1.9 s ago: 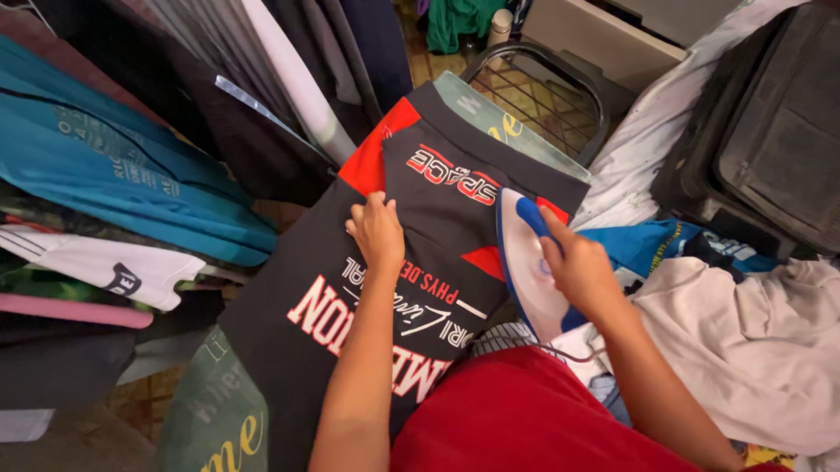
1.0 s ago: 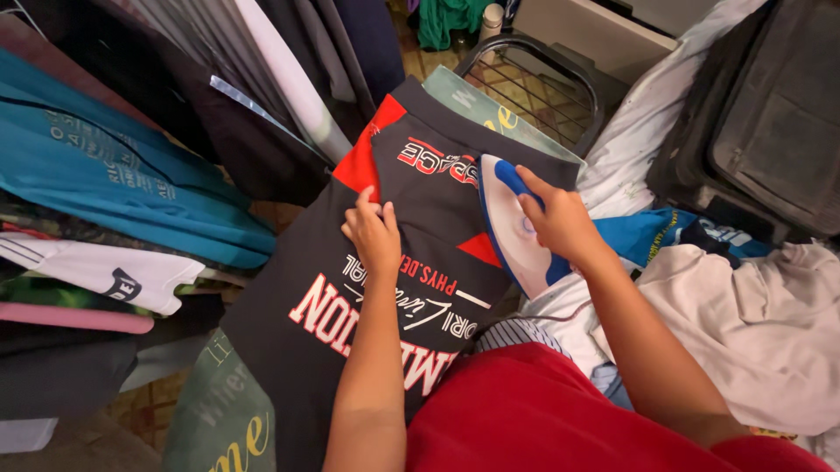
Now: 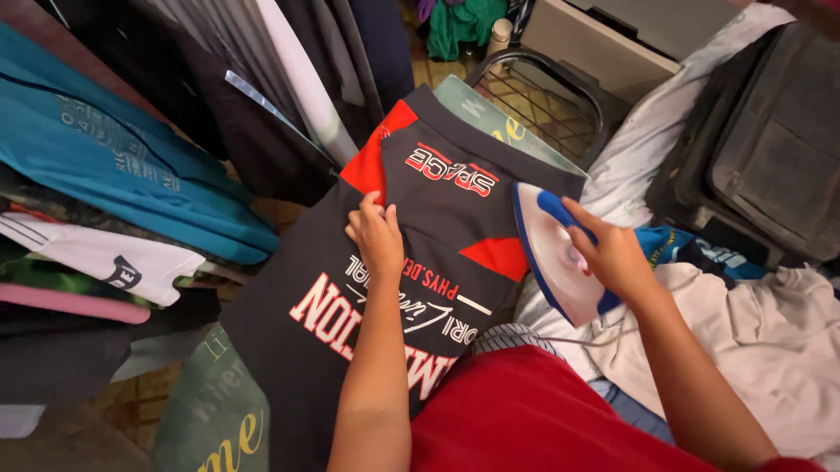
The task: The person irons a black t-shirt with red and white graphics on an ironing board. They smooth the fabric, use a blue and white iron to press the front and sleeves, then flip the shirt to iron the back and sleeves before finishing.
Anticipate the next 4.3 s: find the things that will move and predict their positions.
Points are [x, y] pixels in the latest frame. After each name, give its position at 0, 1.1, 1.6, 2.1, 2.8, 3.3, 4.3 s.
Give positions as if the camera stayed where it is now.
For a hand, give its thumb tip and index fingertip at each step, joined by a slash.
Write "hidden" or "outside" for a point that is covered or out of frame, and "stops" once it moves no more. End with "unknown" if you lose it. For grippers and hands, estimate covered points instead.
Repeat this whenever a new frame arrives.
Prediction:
blue and white iron: [559, 252] [567, 253] [587, 275] [521, 319] [467, 288] [511, 283] [464, 235]
black shirt with red and white graphics: [404, 288] [404, 288] [404, 288] [404, 288] [386, 311] [382, 296] [394, 291]
left hand: [394, 207]/[377, 193] [402, 217]/[384, 198] [425, 244]/[407, 212] [375, 290]/[339, 262] [253, 354]/[235, 359] [248, 352]/[219, 350] [376, 375]/[316, 350]
right hand: [570, 231]/[565, 201] [580, 245]/[581, 213] [598, 267]/[603, 238] [517, 329]/[503, 289] [442, 301]/[424, 269] [487, 295]/[475, 262] [421, 240]/[407, 211]

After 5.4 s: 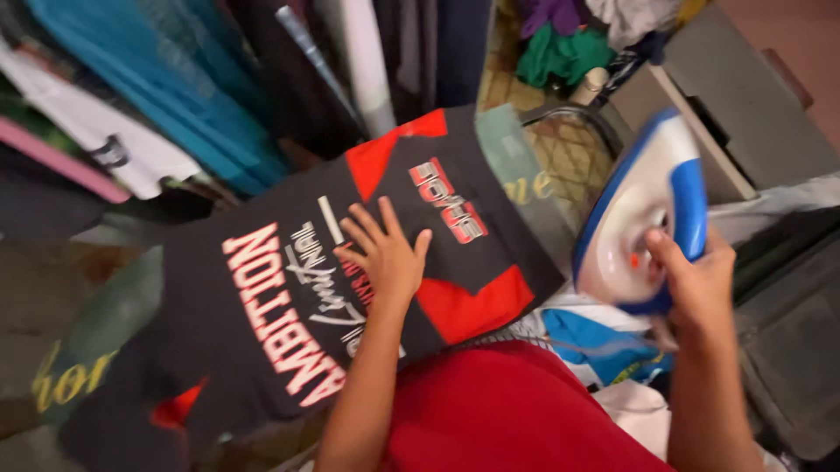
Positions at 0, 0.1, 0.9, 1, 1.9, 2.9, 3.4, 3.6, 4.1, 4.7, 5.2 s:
blue and white iron: [643, 220] [682, 180] [623, 156] stops
black shirt with red and white graphics: [328, 291] [328, 291] [328, 291] [328, 291] [341, 314] [325, 308] [329, 318] [331, 320] [344, 300] [352, 281] [349, 273]
left hand: [428, 231]/[378, 200] [436, 227]/[389, 197] [510, 298]/[481, 241] [511, 305]/[481, 247] [204, 362]/[178, 362] [231, 219]/[220, 214] [358, 314]/[350, 285] [358, 308]/[345, 280] [337, 306]/[327, 291] [325, 224]/[323, 205] [320, 202]/[314, 192]
right hand: [652, 235]/[658, 236] [681, 202]/[691, 202] [595, 186]/[626, 179] [592, 196]/[626, 198] [554, 246]/[567, 240] [353, 237]/[356, 193] [273, 240]/[276, 204] [271, 223]/[280, 209] [523, 266]/[540, 258] [543, 199]/[554, 198] [582, 180]/[607, 158]

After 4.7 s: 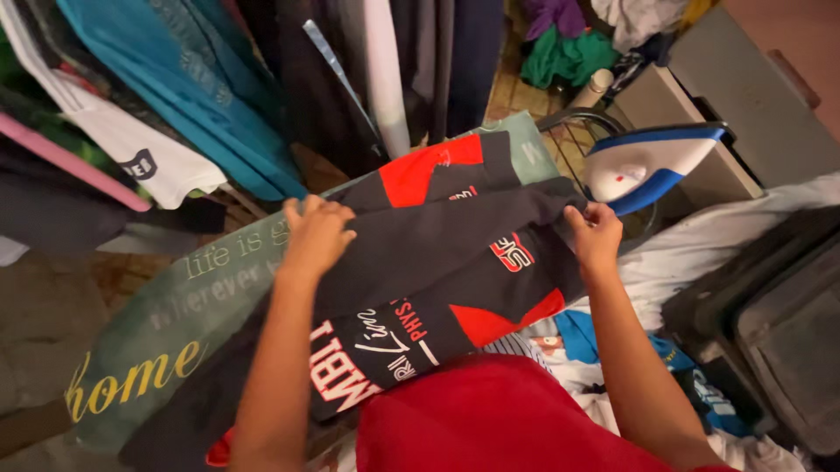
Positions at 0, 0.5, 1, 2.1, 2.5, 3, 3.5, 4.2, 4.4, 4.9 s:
blue and white iron: [648, 165] [648, 165] [648, 165] [648, 165] [648, 165] [668, 158] [618, 239] [352, 279] [350, 255] [347, 299]
left hand: [353, 237]/[350, 218] [348, 215]/[341, 205] [345, 206]/[341, 200] [391, 284]/[390, 277] [430, 279]/[423, 226] [344, 275]/[352, 237] [325, 315]/[312, 277] [282, 281]/[275, 275] stops
right hand: [570, 211]/[581, 210] [615, 196]/[641, 174] [615, 234]/[622, 222] [568, 218]/[576, 189] [604, 228]/[624, 216] [642, 195]/[659, 179] [611, 252]/[613, 244] [324, 261]/[322, 272] [317, 229]/[315, 240] [316, 283]/[318, 291]

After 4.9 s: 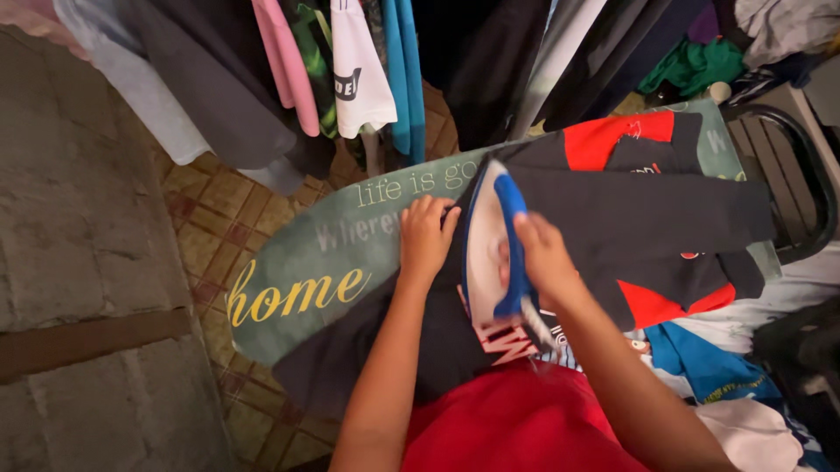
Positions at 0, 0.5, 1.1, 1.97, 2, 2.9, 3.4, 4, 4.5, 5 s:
blue and white iron: [496, 246] [516, 270] [547, 238] [586, 266] [587, 267] [605, 250] [621, 262] [637, 228] [652, 209] [655, 257]
right hand: [520, 217]/[506, 227] [537, 247]/[527, 259] [570, 206]/[569, 178] [614, 240]/[614, 212] [616, 246]/[616, 217] [641, 216]/[641, 190] [660, 242]/[662, 218] [682, 190]/[681, 170] [697, 170]/[694, 153] [699, 239]/[700, 217]

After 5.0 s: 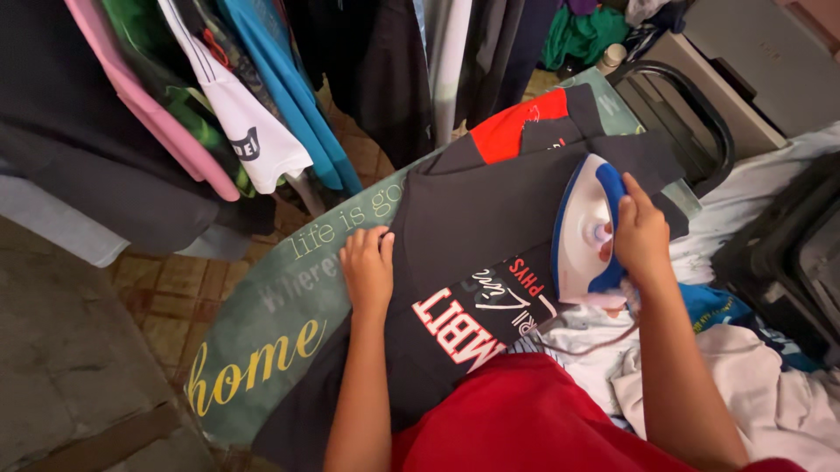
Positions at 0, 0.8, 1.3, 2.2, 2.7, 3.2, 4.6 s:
blue and white iron: [591, 231] [599, 212] [618, 196] [666, 227] [647, 189] [689, 199] [720, 170]
left hand: [391, 235]/[384, 230] [389, 236]/[383, 232] [388, 238]/[381, 234] [387, 240]/[380, 236] [546, 216]/[533, 178] [543, 219]/[529, 179] [550, 214]/[535, 175]
right hand: [627, 201]/[624, 180] [636, 176]/[633, 156] [654, 148]/[643, 132] [694, 192]/[681, 174] [671, 153]/[660, 134] [714, 168]/[700, 143] [741, 138]/[720, 119]

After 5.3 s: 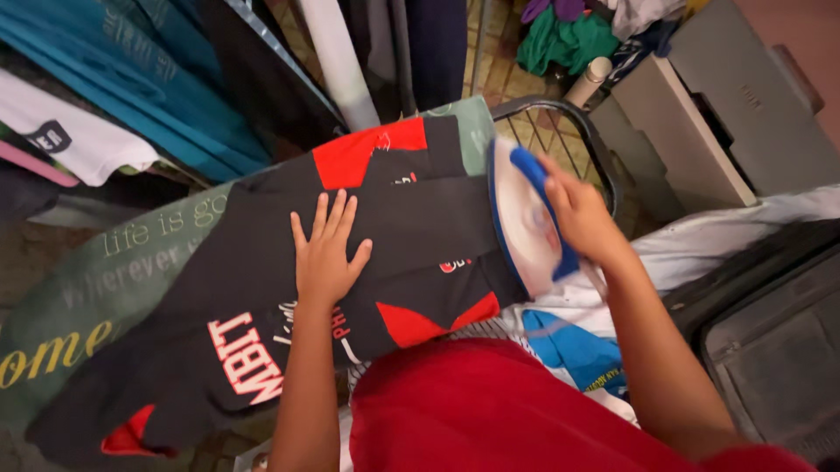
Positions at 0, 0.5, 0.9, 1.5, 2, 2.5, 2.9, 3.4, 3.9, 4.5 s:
blue and white iron: [530, 219] [527, 254] [513, 192] [554, 208] [563, 271] [643, 175] [632, 142] [618, 157] [596, 165] [596, 165]
left hand: [368, 243]/[351, 200] [370, 243]/[351, 199] [367, 242]/[349, 198] [371, 241]/[349, 197] [367, 242]/[347, 197] [386, 280]/[357, 234] [377, 282]/[368, 253] [357, 273]/[357, 260] [167, 305]/[169, 290] [17, 198]/[14, 182]
right hand: [545, 179]/[536, 154] [540, 234]/[532, 203] [522, 150]/[513, 128] [573, 171]/[561, 150] [578, 251]/[565, 223] [642, 191]/[658, 183] [611, 163]/[644, 153] [575, 192]/[608, 182] [489, 254]/[515, 225] [457, 218]/[485, 197]

